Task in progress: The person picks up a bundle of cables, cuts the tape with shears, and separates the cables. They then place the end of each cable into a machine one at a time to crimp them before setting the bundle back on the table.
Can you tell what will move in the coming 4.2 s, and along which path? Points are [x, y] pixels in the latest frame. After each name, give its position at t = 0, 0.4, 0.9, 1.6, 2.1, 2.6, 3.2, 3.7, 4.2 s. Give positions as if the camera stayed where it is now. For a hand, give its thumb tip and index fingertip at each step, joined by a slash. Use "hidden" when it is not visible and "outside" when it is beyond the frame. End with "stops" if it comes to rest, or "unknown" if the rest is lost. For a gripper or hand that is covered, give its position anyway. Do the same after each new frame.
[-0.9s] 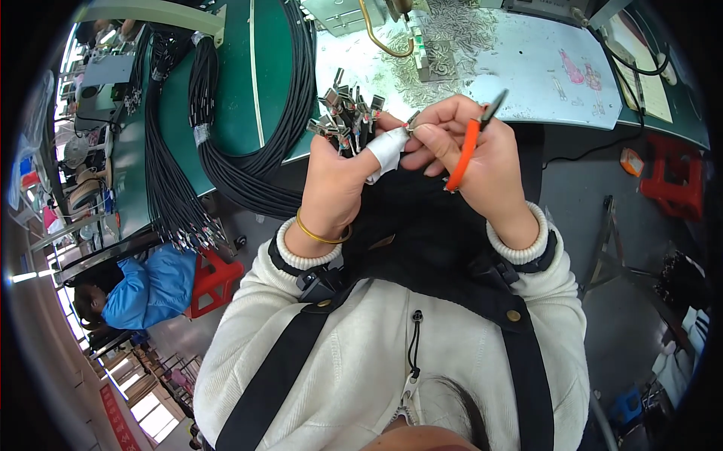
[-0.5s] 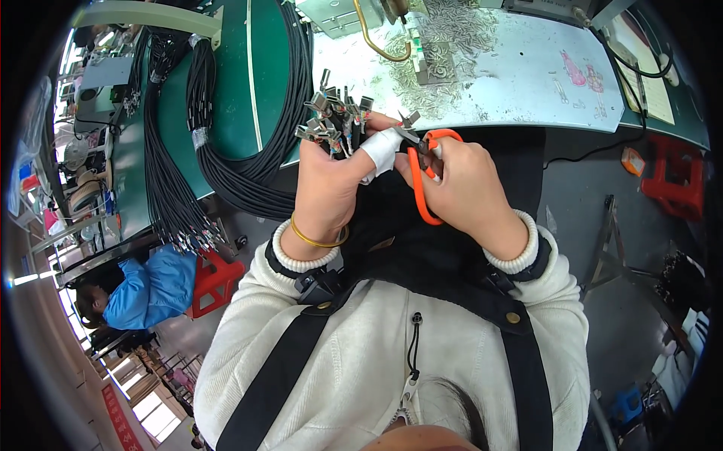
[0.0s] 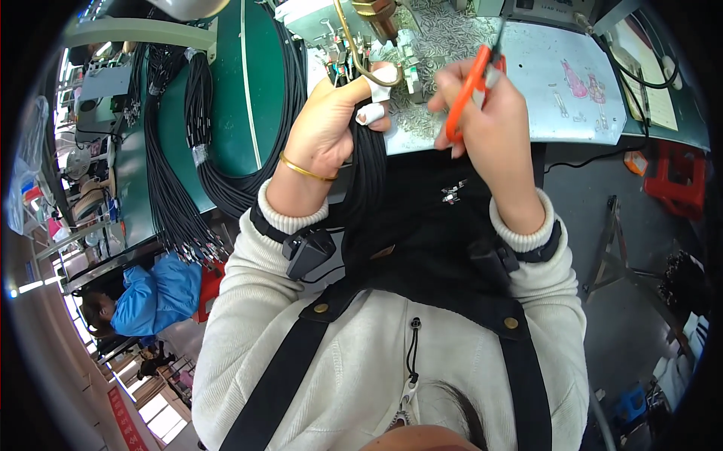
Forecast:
bundle of black cables with metal connectors: [367, 152] [365, 146] [366, 149] [367, 169] [367, 147] [367, 147] [366, 148] [368, 151] [349, 141]
orange-handled shears: [478, 81] [446, 53] [449, 54] [487, 87] [447, 53] [449, 55] [447, 55] [446, 56] [473, 137]
left hand: [383, 76]/[385, 72] [384, 72]/[384, 68] [384, 73]/[384, 65] [383, 92]/[387, 87] [387, 70]/[386, 67] [386, 72]/[385, 68] [384, 74]/[383, 70] [386, 72]/[385, 69] [389, 153]/[392, 140]
right hand: [438, 76]/[439, 88] [411, 53]/[419, 67] [414, 54]/[423, 66] [446, 80]/[450, 93] [414, 56]/[420, 71] [414, 56]/[425, 71] [418, 60]/[423, 68] [417, 60]/[421, 67] [428, 116]/[445, 115]

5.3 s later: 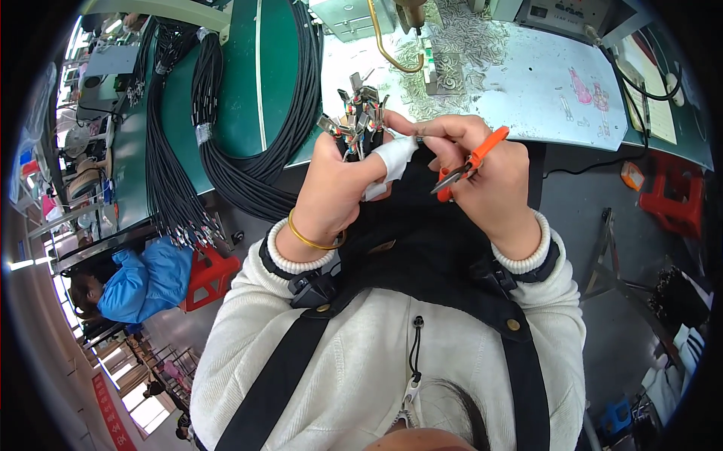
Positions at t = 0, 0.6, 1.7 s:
bundle of black cables with metal connectors: [359, 131] [348, 125] [380, 140]
orange-handled shears: [470, 165] [462, 164] [459, 53]
left hand: [402, 150]/[404, 131] [400, 137]/[399, 123] [404, 61]/[404, 58]
right hand: [430, 147]/[431, 132] [428, 146]/[444, 148] [431, 53]/[433, 61]

